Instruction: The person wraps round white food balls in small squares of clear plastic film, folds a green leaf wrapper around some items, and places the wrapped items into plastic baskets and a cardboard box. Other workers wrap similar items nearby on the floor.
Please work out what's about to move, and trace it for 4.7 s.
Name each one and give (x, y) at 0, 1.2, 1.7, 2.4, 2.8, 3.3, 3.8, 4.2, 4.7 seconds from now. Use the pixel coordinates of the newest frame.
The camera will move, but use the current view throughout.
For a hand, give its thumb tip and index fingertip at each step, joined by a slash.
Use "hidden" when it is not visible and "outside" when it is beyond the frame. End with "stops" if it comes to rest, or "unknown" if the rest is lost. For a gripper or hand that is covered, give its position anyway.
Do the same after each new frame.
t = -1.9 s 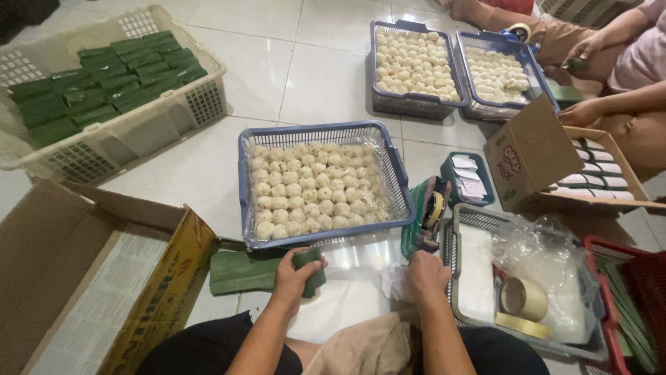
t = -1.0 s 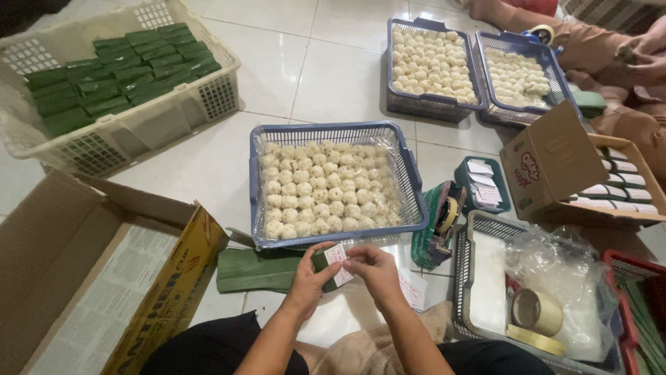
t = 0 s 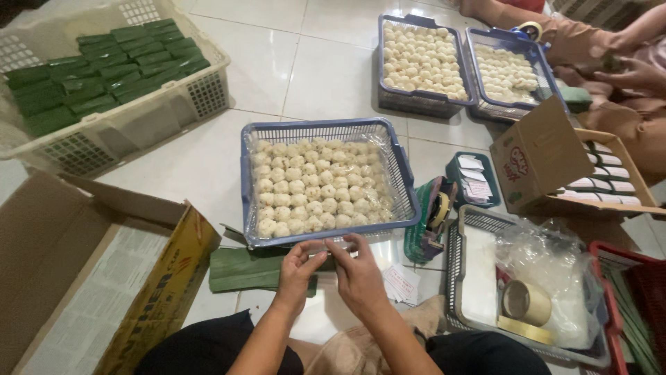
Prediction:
green leaf-wrapped packet: (324, 260) (333, 257) (332, 256) (326, 261) (309, 250) (89, 206) (172, 241) hidden hidden
white label with red print: hidden hidden hidden hidden (309, 249) (230, 242) (171, 236) hidden hidden
left hand: (322, 254)/(319, 243) (326, 259)/(324, 250) (331, 265)/(333, 258) (332, 265)/(331, 258) (307, 267)/(295, 238) (73, 196)/(84, 198) (184, 242)/(167, 239) (181, 227)/(169, 225) (303, 288)/(299, 283)
right hand: (339, 263)/(331, 241) (431, 240)/(434, 243) (385, 246)/(384, 244) (347, 257)/(343, 247) (325, 260)/(324, 223) (142, 323)/(111, 307) (153, 336)/(136, 321) (207, 331)/(179, 313) (374, 289)/(372, 278)

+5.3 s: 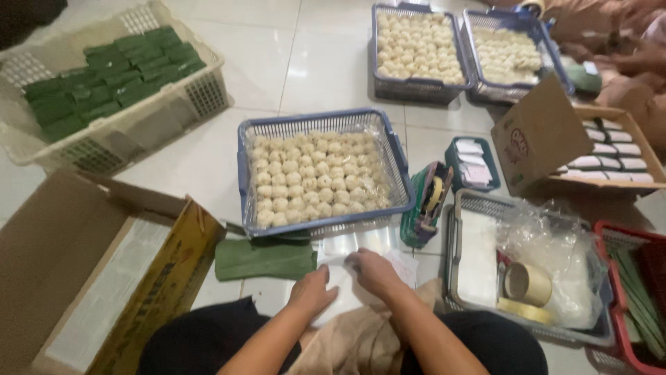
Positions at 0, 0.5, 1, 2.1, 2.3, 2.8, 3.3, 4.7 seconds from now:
white food ball: hidden hidden hidden (353, 184) (349, 188) (338, 229) (323, 246) (328, 245)
small plastic film square: (339, 285) (335, 269) (322, 123) (354, 187) (348, 199) (343, 223) (329, 230) (326, 238)
left hand: (333, 288)/(328, 280) (327, 269)/(318, 259) (316, 162)/(322, 148) (364, 202)/(359, 200) (353, 209)/(343, 201) (319, 225)/(327, 211) (308, 235)/(313, 221) (311, 234)/(334, 233)
right hand: (358, 270)/(347, 264) (349, 263)/(351, 260) (352, 244)/(355, 234) (354, 240)/(353, 232) (355, 223)/(366, 200) (336, 246)/(343, 225) (328, 249)/(325, 243) (337, 248)/(335, 227)

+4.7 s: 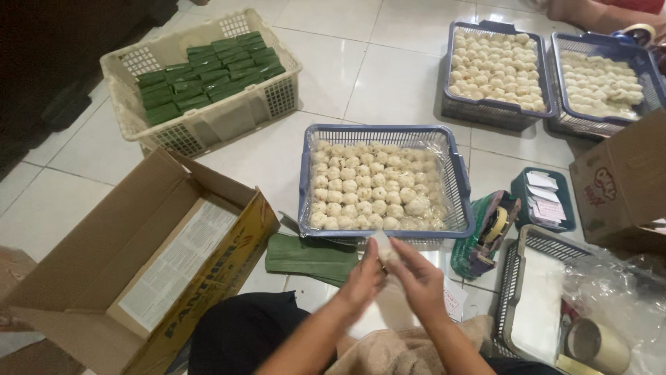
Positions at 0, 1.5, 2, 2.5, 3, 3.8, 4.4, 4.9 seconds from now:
green leaf wrapper: (310, 255) (365, 259) (349, 268) (380, 272) (382, 257) (381, 255) (449, 245) (434, 254)
white food ball: (384, 258) (382, 272) (368, 271) hidden hidden hidden hidden hidden
small plastic film square: (383, 251) (372, 270) (370, 272) hidden hidden hidden hidden hidden
left hand: (368, 244)/(390, 247) (339, 271)/(348, 248) (356, 243)/(371, 254) (362, 249)/(374, 242) (376, 262)/(373, 246) (375, 253)/(367, 235) (389, 256)/(373, 253) (376, 253)/(370, 251)
right hand: (393, 262)/(394, 241) (396, 272)/(388, 259) (377, 270)/(386, 253) (380, 273)/(378, 266) (386, 267)/(401, 249) (385, 264)/(390, 243) (449, 247)/(459, 227) (429, 257)/(438, 235)

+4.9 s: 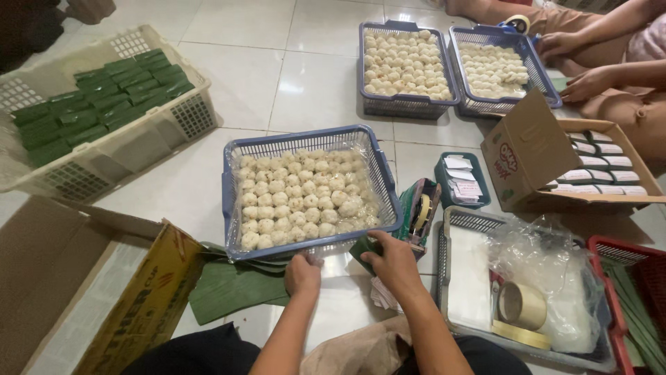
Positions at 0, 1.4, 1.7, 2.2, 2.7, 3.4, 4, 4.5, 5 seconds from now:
green leaf wrapper: (365, 253) (340, 280) (339, 283) (341, 271) (329, 284) (318, 271) (343, 293) (359, 264) (358, 256)
clear plastic wrapping sheet: hidden hidden hidden hidden (337, 260) (306, 276) (320, 281) (325, 271) (328, 272)
left hand: (319, 261)/(314, 260) outside outside (330, 325)/(337, 303) (312, 283)/(312, 279) (292, 272)/(296, 273) (304, 279)/(309, 273) (313, 284)/(309, 279) (326, 282)/(319, 278)
right hand: (365, 256)/(371, 233) (335, 286)/(336, 276) (346, 287)/(341, 276) (344, 277)/(341, 268) (335, 294)/(323, 268) (321, 269)/(327, 255) (338, 300)/(330, 280) (358, 268)/(362, 252) (349, 259)/(354, 239)

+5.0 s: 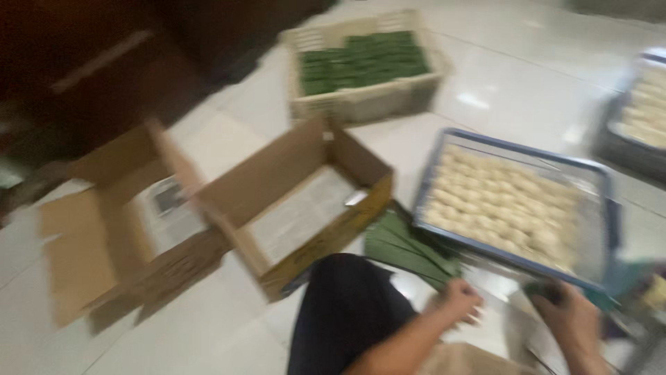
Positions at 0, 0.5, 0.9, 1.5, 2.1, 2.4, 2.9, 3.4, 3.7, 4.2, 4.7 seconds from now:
green leaf wrapper: (541, 294) (548, 288) (510, 275) (494, 284) (463, 266) (468, 271) (468, 274) (474, 274) (483, 279) (472, 272) (483, 270)
clear plastic wrapping sheet: (493, 289) (495, 292) (551, 283) (505, 281) (493, 277) (501, 282) (506, 284) (505, 285) (506, 287) hidden hidden
white label with red print: hidden hidden hidden hidden hidden (556, 348) (555, 342) (551, 309) (509, 289) (476, 280) hidden
left hand: (491, 296)/(484, 289) (482, 291)/(475, 284) (495, 243)/(493, 256) (495, 275)/(500, 264) (480, 266)/(473, 256) (482, 272)/(474, 253) (482, 275)/(480, 259) (483, 275)/(479, 255) (493, 281)/(493, 260) (484, 276)/(479, 260) (485, 270)/(482, 253)
right hand: (529, 290)/(543, 275) (534, 278)/(537, 263) (521, 274)/(529, 267) (515, 286)/(511, 282) (585, 321)/(586, 317) (579, 342)/(581, 344) (563, 324)/(572, 323) (561, 301)/(562, 295) (521, 284)/(524, 278) (498, 283)/(502, 268) (483, 285)/(496, 261)

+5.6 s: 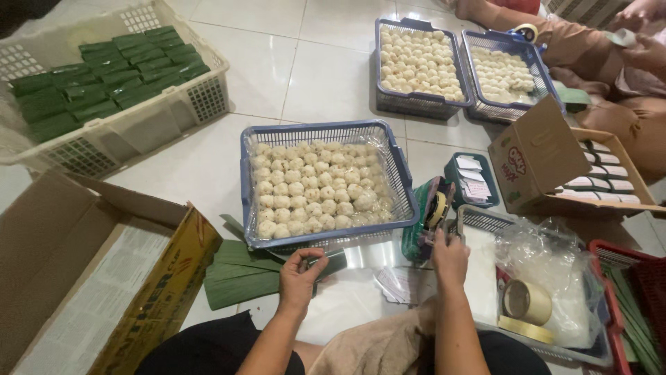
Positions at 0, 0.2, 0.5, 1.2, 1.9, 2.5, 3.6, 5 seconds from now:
green leaf wrapper: (327, 265) (326, 262) (329, 263) (331, 259) (333, 264) (338, 253) (157, 236) (160, 238)
white label with red print: hidden hidden hidden hidden hidden (340, 250) (159, 234) (159, 238)
left hand: (325, 260)/(320, 255) (324, 261)/(319, 257) (325, 261)/(321, 256) (336, 271)/(332, 264) (331, 265)/(329, 260) (337, 265)/(328, 244) (171, 244)/(160, 240) (327, 303)/(329, 297)
right hand: (439, 226)/(449, 231) (428, 235)/(426, 235) (430, 236)/(432, 237) (391, 247)/(388, 246) (345, 273)/(343, 253) (348, 261)/(348, 226) (170, 323)/(163, 310) (365, 280)/(361, 274)

